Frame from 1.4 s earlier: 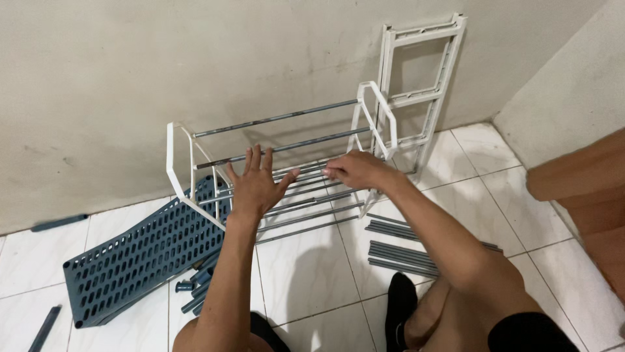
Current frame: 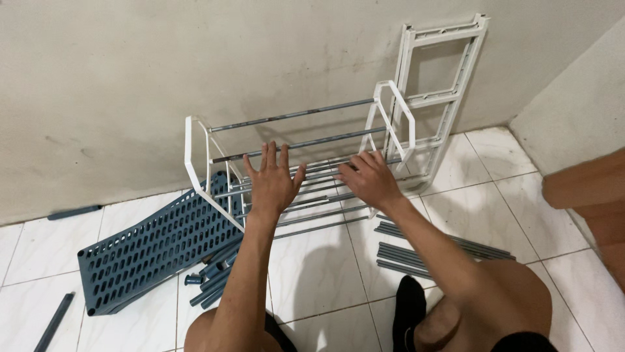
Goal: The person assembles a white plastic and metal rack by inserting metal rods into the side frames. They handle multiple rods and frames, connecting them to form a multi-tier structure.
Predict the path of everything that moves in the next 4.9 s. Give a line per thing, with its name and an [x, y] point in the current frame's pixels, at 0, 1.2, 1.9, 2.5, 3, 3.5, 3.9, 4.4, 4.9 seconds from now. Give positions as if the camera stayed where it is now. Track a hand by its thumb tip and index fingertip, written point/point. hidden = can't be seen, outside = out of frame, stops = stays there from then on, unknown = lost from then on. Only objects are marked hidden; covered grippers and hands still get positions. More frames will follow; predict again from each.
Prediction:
right hand: [337, 176]/[343, 169] [340, 176]/[349, 168] [344, 176]/[351, 170] [345, 177]/[352, 173] [347, 176]/[356, 182] [342, 173]/[353, 176] [341, 172]/[350, 177] [339, 178]/[354, 184] [339, 176]/[345, 174]

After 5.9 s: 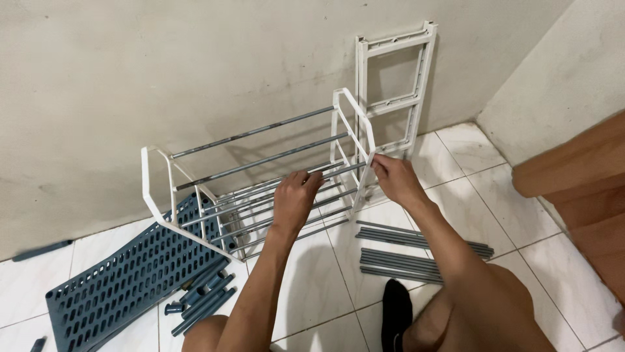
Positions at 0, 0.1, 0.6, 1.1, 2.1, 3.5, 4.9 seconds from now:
white rack with metal rods: [264, 180] [264, 179] [265, 179] [267, 180] [265, 178] [278, 182] [280, 164]
left hand: [323, 182]/[319, 178] [324, 180]/[319, 180] [324, 176]/[319, 180] [325, 173]/[318, 183] [340, 171]/[327, 175] [190, 224]/[178, 217] [192, 200]/[182, 192]
right hand: [376, 167]/[370, 160] [374, 166]/[369, 157] [372, 169]/[367, 158] [372, 169]/[367, 156] [365, 164]/[364, 156] [365, 155]/[368, 154] [364, 141]/[366, 138]

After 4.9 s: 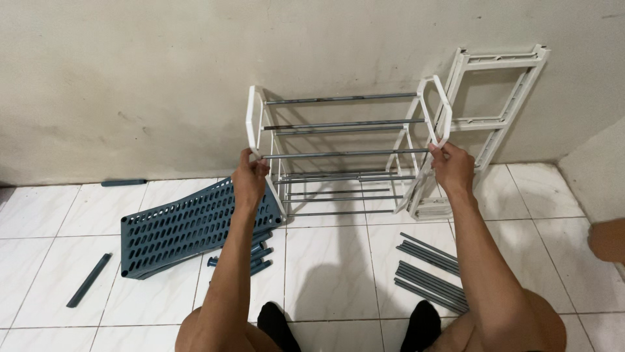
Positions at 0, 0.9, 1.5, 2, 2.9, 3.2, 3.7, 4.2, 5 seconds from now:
left hand: [263, 160]/[255, 152] [264, 158]/[257, 148] [266, 157]/[259, 149] [266, 156]/[262, 161] [343, 181]/[345, 173] [357, 181]/[361, 173] stops
right hand: [431, 146]/[433, 144] [434, 145]/[438, 138] [435, 148]/[437, 137] [436, 147]/[437, 143] [372, 183]/[373, 174] stops

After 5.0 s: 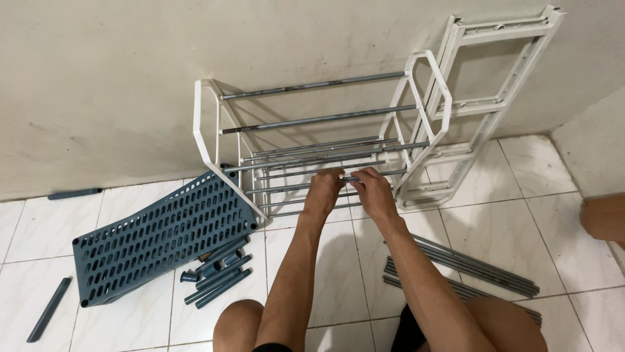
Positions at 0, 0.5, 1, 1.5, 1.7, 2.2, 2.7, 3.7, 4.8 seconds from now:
white rack with metal rods: [319, 145] [320, 144] [318, 150] [310, 155] stops
white plastic side frame: [471, 111] [471, 111] [471, 111] [471, 111] [471, 111] [471, 111] [471, 111] [464, 121] [612, 212]
left hand: [343, 182]/[343, 173] [344, 183]/[343, 174] [349, 187]/[351, 175] [382, 201]/[388, 188] [407, 222]/[407, 209] [418, 217]/[417, 205] [441, 188]/[437, 179] [424, 184]/[419, 169] [444, 231]/[437, 217]
right hand: [353, 183]/[352, 174] [356, 181]/[355, 170] [386, 190]/[382, 183] [449, 210]/[458, 184] [455, 216]/[469, 187] [512, 251]/[529, 220] [475, 212]/[492, 184] [421, 137]/[433, 124] [610, 221]/[624, 211]

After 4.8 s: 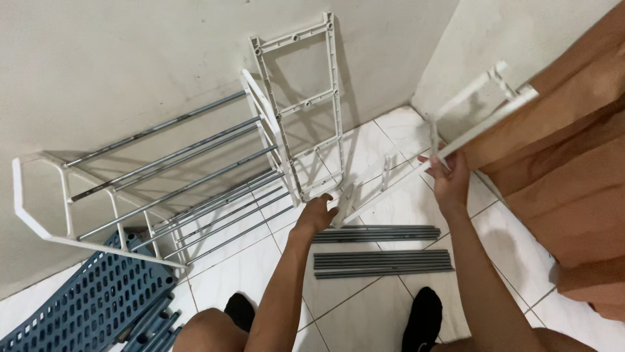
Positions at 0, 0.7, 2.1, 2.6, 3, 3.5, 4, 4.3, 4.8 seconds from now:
white plastic side frame: [430, 152] [423, 135] [440, 133] [417, 127] [425, 129] [427, 128] [431, 127] [431, 127] [383, 123]
white plastic side frame: [305, 106] [305, 106] [305, 106] [294, 108] [297, 110] [301, 119] [287, 110] [299, 95] [299, 95]
left hand: [337, 209]/[330, 198] [344, 197]/[337, 180] [319, 141]/[319, 127] [247, 66]/[225, 39] [261, 71]/[239, 43] [253, 60]/[255, 62] [242, 79]/[225, 64] [242, 82]/[226, 63] [268, 76]/[267, 67]
right hand: [434, 158]/[441, 146] [414, 168]/[424, 150] [430, 165]/[439, 159] [410, 163]/[416, 158] [414, 163]/[420, 158] [416, 163]/[423, 157] [419, 163]/[426, 156] [418, 160]/[425, 151] [375, 161]/[380, 144]

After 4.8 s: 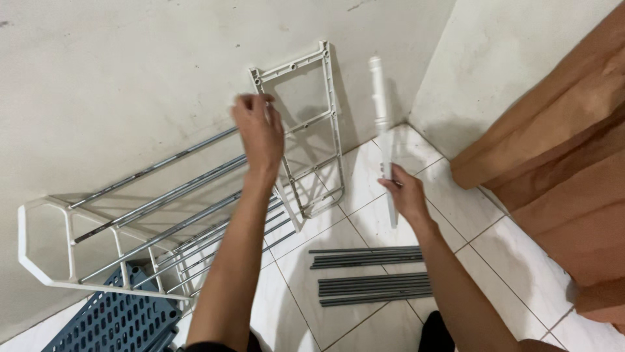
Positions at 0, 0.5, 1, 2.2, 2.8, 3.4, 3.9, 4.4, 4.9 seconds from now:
white plastic side frame: [385, 142] [321, 129] [318, 125] [318, 132] stops
gray metal rod: [373, 249] [373, 249] [373, 249] [376, 240] [377, 246] [363, 219] [329, 216] [283, 203] [266, 210]
left hand: [272, 106]/[271, 99] [312, 153]/[299, 138] [311, 159]/[298, 151] [346, 250]/[348, 246] [346, 257]/[351, 247] [364, 222]/[362, 218] [341, 217]/[337, 209] [307, 205]/[303, 198] [289, 211]/[280, 208]
right hand: [379, 181]/[382, 164] [321, 146]/[313, 147] [314, 157]/[304, 133] [384, 253]/[386, 243] [389, 252]/[384, 245] [370, 222]/[371, 216] [359, 201]/[362, 193] [331, 177]/[342, 184] [307, 178]/[314, 179]

